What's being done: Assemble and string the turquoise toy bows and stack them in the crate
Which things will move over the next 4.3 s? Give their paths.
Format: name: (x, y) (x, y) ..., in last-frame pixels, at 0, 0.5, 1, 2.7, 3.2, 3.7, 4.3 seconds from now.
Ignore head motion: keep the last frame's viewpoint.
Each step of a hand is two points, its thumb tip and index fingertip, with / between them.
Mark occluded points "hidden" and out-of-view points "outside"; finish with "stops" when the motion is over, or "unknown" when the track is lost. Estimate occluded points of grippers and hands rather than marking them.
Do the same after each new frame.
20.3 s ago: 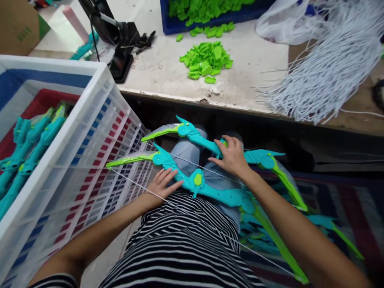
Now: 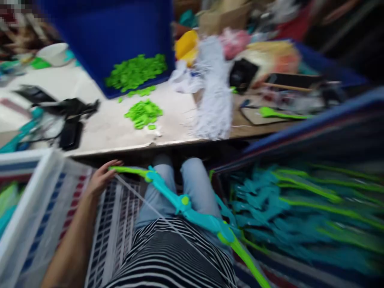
turquoise and green toy bow: (185, 205) (182, 204) (178, 206) (186, 205) (187, 190) (181, 191) (177, 187)

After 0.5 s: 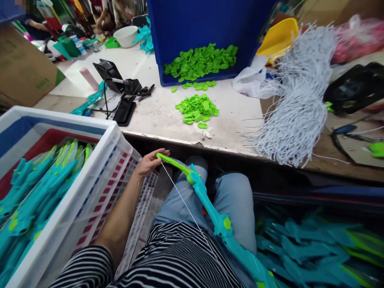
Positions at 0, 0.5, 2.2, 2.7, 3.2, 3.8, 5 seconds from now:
turquoise and green toy bow: (224, 226) (223, 227) (218, 223) (233, 211) (229, 211) (220, 203) (233, 205)

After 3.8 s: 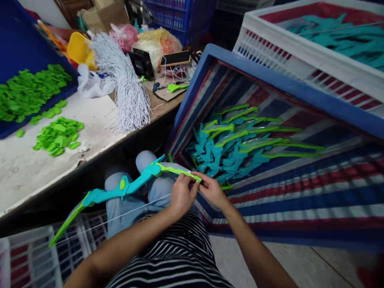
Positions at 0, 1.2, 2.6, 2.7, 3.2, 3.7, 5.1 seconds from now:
turquoise and green toy bow: (124, 187) (123, 181) (125, 178) (125, 178) (126, 178) (125, 181) (126, 182)
left hand: (194, 182)/(196, 182) (192, 166)/(188, 173) (207, 170)/(203, 175) (207, 168)/(203, 174) (206, 168)/(203, 174) (204, 173)/(205, 177) (202, 171)/(202, 176)
right hand: (195, 183)/(188, 172) (195, 183)/(185, 175) (203, 167)/(203, 172) (204, 166)/(203, 171) (206, 169)/(203, 170) stops

